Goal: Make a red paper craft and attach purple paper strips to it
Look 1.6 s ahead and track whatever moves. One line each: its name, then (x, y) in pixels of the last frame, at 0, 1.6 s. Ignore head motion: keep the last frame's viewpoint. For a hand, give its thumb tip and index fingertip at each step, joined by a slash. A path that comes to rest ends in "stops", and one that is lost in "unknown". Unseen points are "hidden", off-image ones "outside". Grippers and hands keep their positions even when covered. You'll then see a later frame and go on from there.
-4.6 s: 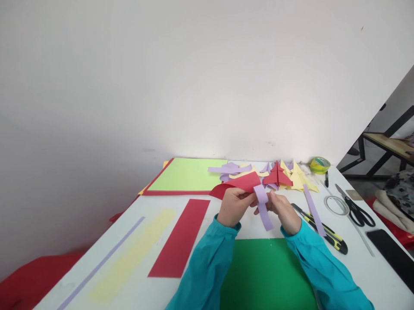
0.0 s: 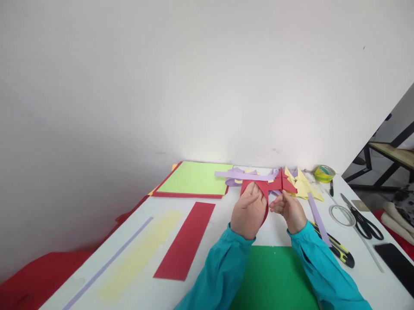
red paper craft with purple strip: (260, 191) (273, 228)
left hand: (260, 193)/(258, 181) (282, 205)/(290, 210)
right hand: (282, 189)/(276, 202) (279, 199)/(267, 200)

